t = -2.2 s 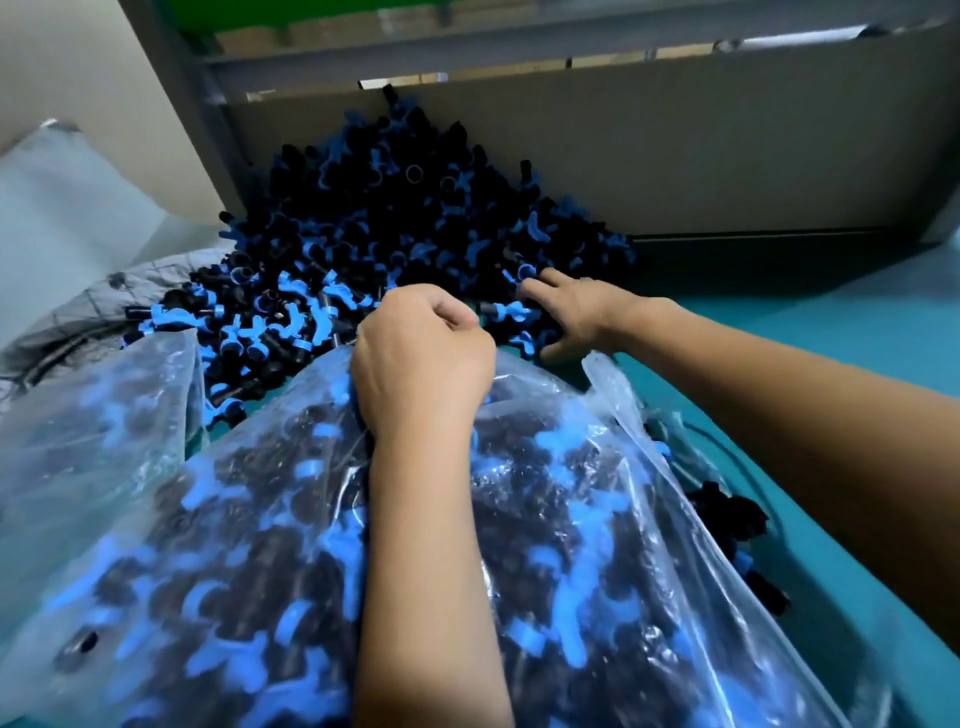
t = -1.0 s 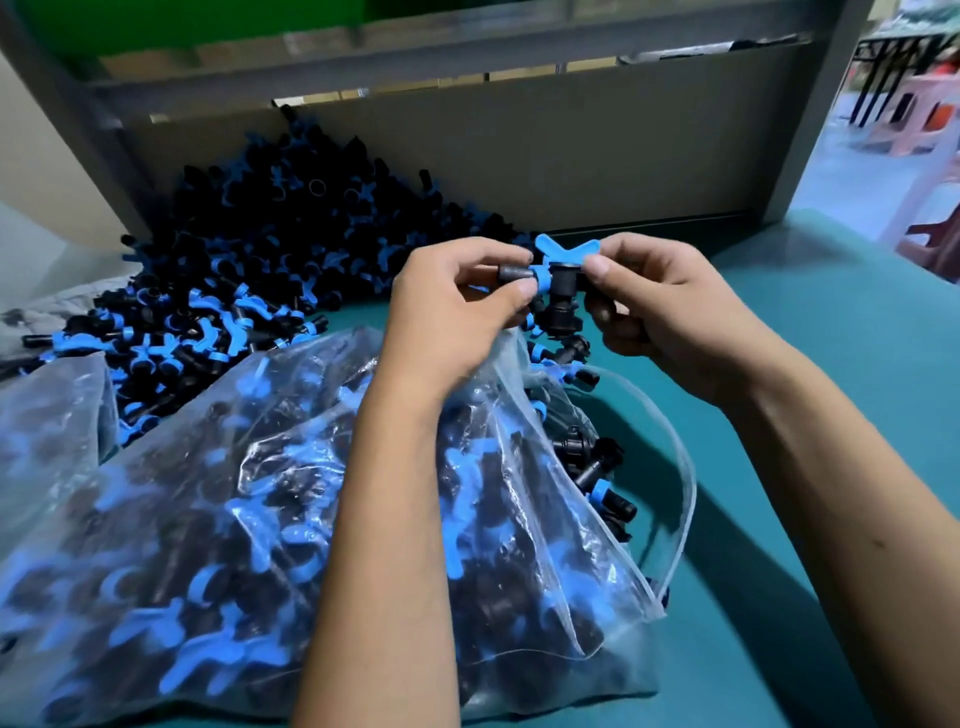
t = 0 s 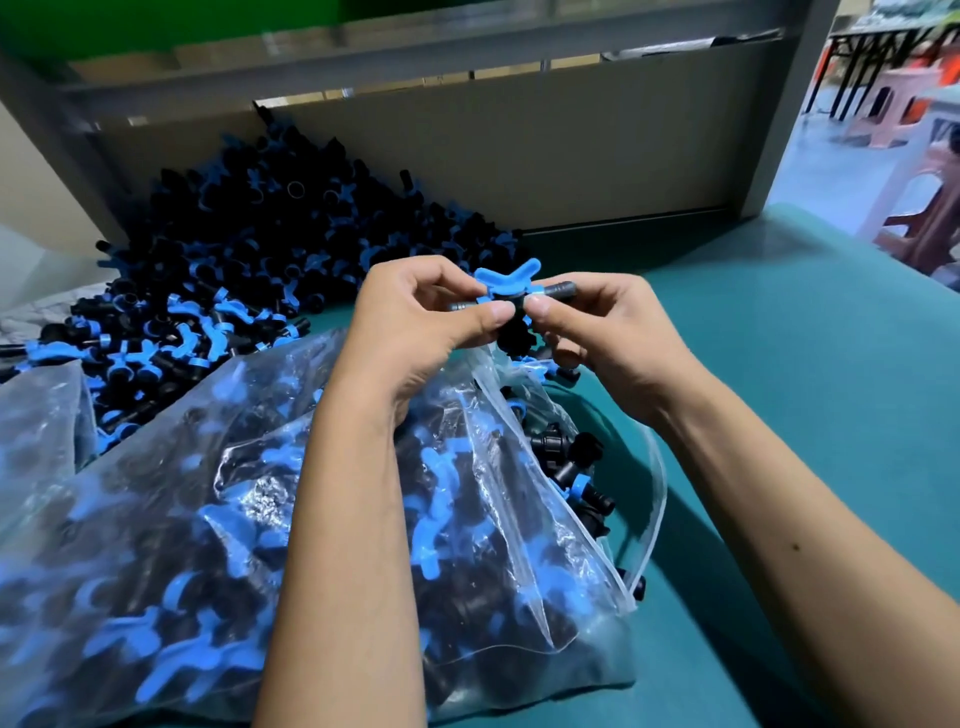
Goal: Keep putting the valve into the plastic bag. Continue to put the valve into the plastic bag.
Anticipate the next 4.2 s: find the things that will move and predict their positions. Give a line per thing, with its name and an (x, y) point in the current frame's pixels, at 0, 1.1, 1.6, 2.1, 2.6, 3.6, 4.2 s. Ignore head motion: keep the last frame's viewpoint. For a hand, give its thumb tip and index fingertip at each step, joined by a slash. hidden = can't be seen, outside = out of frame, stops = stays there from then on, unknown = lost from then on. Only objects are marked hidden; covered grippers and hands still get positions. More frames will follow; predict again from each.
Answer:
black valve with blue handle: (511, 300) (547, 368) hidden hidden hidden hidden hidden
black valve with blue handle: (543, 371) hidden hidden (556, 355) (599, 272) (545, 258) (531, 223)
left hand: (507, 316)/(485, 306) (446, 352)/(471, 347) (573, 282)/(624, 264) (451, 362)/(482, 358) (477, 262)/(492, 259) (497, 280)/(494, 265) (509, 231)/(495, 244)
right hand: (526, 309)/(514, 307) (572, 333)/(553, 352) (505, 372)/(480, 347) (555, 376)/(548, 354) (652, 264)/(629, 279) (600, 249)/(601, 233) (553, 264)/(570, 217)

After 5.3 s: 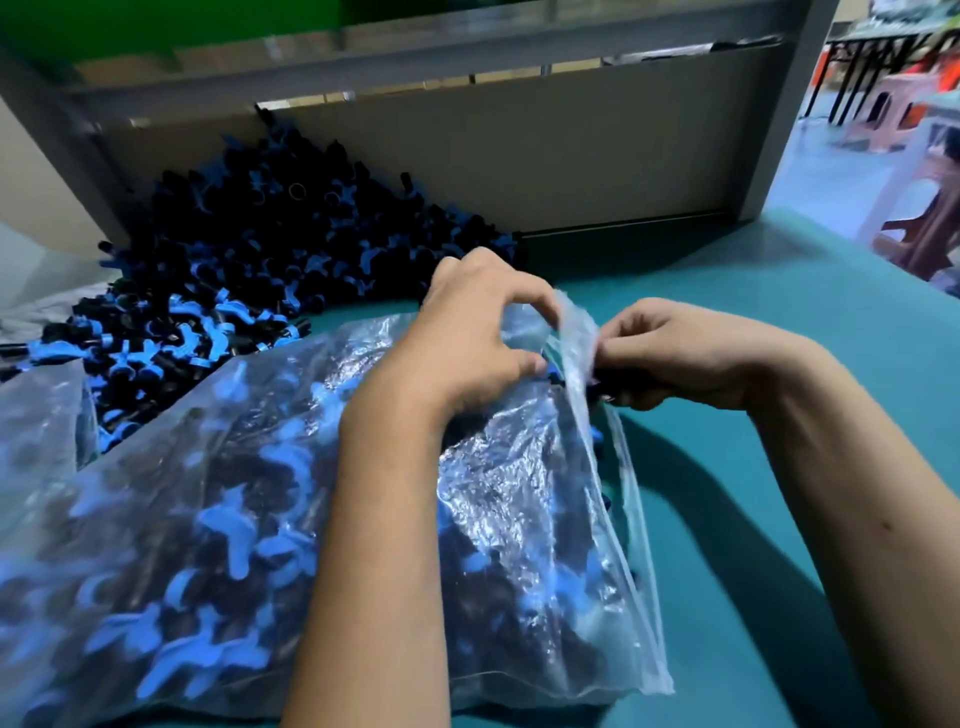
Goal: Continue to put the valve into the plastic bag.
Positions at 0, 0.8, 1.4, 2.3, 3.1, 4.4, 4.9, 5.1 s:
black valve with blue handle: hidden hidden (540, 318) (540, 274) (533, 239) (642, 412) hidden hidden
left hand: (546, 360)/(582, 328) (468, 324)/(477, 339) (464, 266)/(495, 275) (528, 282)/(516, 274) (515, 238)/(500, 263) (509, 355)/(536, 357) (430, 255)/(461, 248) (432, 264)/(462, 258)
right hand: (581, 365)/(588, 398) (575, 308)/(579, 312) (547, 322)/(548, 310) (559, 270)/(563, 260) (565, 262)/(585, 239) (633, 363)/(655, 394) (482, 400)/(461, 392) unknown

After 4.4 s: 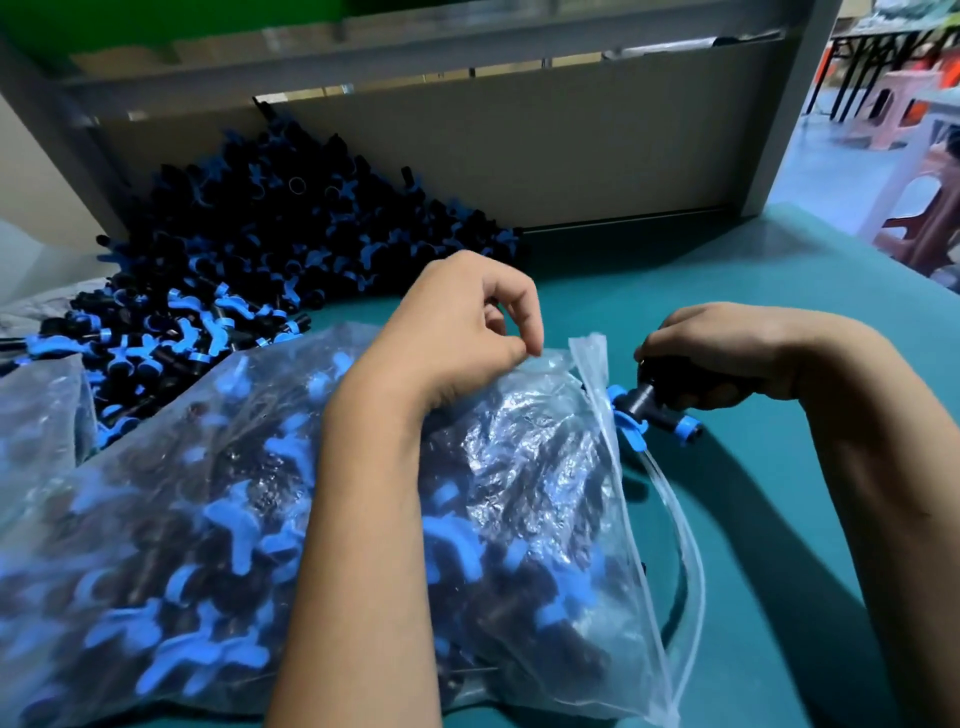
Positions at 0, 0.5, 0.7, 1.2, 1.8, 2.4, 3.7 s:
black valve with blue handle: hidden hidden hidden (468, 294) (459, 289) (568, 274) (527, 260)
left hand: (512, 350)/(539, 352) (432, 248)/(464, 241) (435, 258)/(465, 252) (410, 294)/(443, 284) (442, 349)/(468, 346) (519, 296)/(501, 275) (524, 244)/(503, 270)
right hand: (636, 359)/(658, 390) (486, 395)/(464, 388) unknown

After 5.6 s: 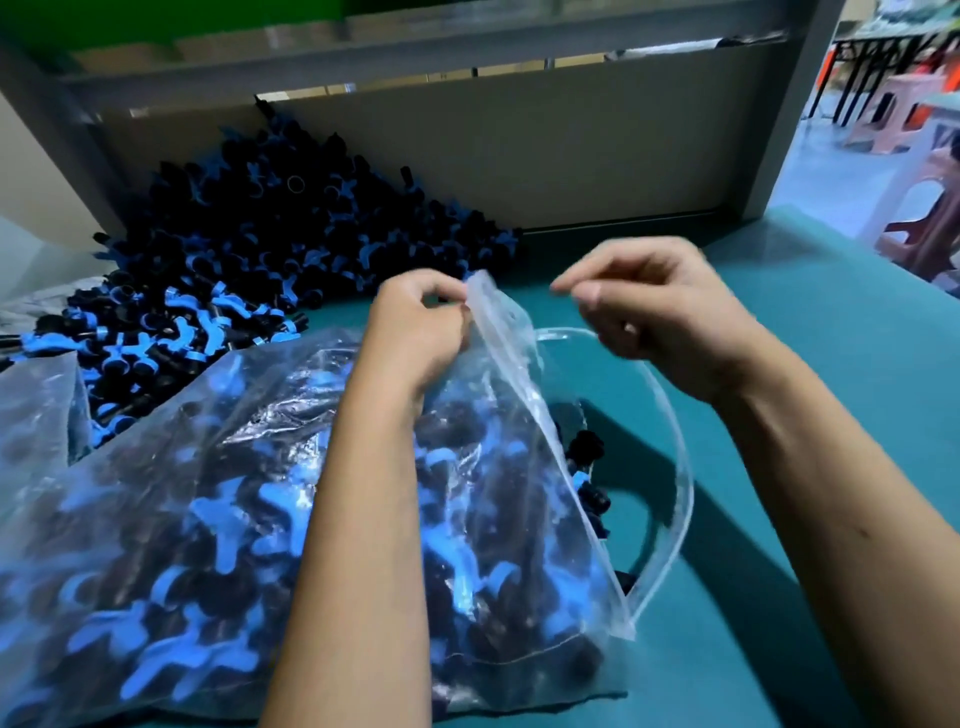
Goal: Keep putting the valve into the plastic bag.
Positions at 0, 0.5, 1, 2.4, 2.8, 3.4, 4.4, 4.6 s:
black valve with blue handle: hidden (419, 318) (535, 310) (527, 294) (514, 247) (596, 277) hidden hidden

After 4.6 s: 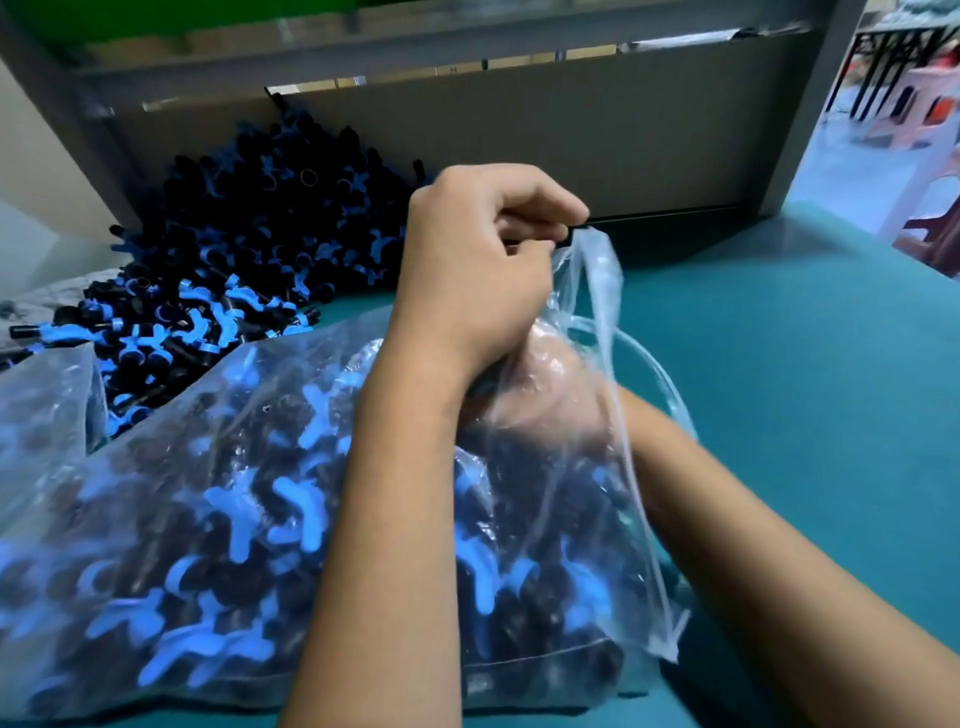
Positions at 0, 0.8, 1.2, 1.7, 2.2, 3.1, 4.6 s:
clear plastic zip bag of valves: (330, 518) (353, 499) (347, 525) (330, 523) stops
black valve with blue handle: hidden (466, 283) (496, 299) (595, 282) (586, 271) (579, 279) (577, 365)
left hand: (517, 247)/(575, 221) (479, 356)/(500, 363) (477, 340)/(505, 353) (584, 308)/(583, 276) (586, 288)/(570, 265) (569, 303)/(555, 279) (528, 253)/(532, 242)
right hand: (488, 349)/(472, 371) (453, 312)/(455, 254) (494, 312)/(497, 305) (632, 268)/(620, 267) (608, 283)/(602, 266) (609, 283)/(607, 266) (587, 371)/(583, 359)

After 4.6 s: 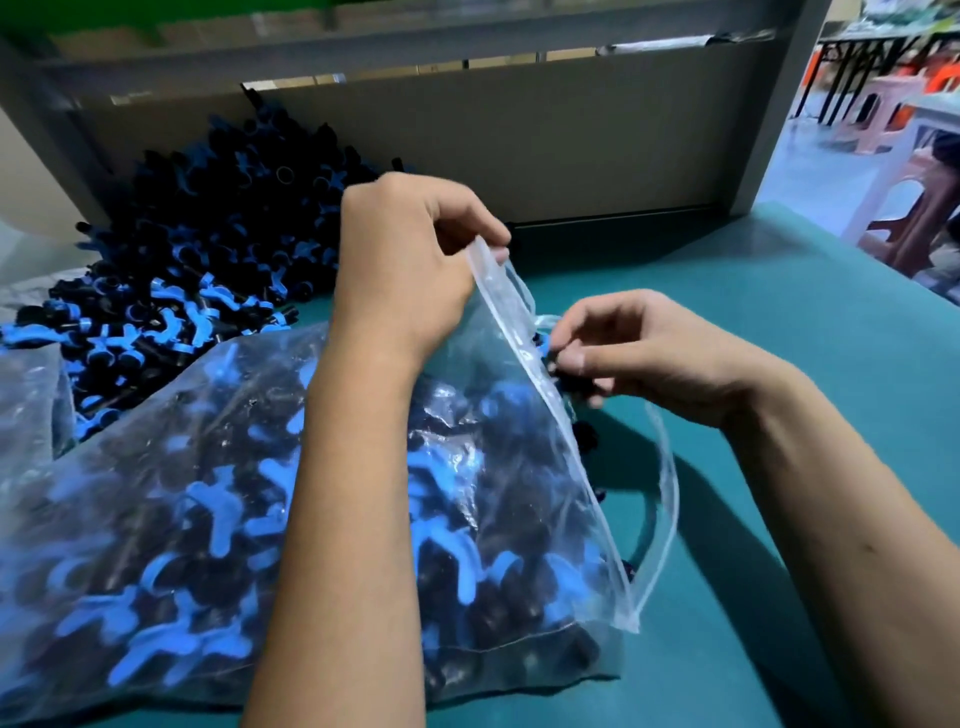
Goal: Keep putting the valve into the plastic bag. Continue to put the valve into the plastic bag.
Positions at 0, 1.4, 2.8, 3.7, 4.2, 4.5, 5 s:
black valve with blue handle: hidden hidden (501, 279) (613, 241) (544, 263) (562, 253) (543, 232)
left hand: (503, 250)/(507, 239) (498, 275)/(536, 249) (480, 306)/(492, 275) (528, 248)/(511, 229) (537, 296)/(522, 275) (523, 285)/(512, 264) (531, 252)/(517, 261)
right hand: (561, 366)/(558, 354) (487, 358)/(511, 371) (494, 294)/(494, 272) (656, 196)/(654, 262) (566, 271)/(562, 268) (612, 242)/(606, 242) (586, 251)/(608, 219)

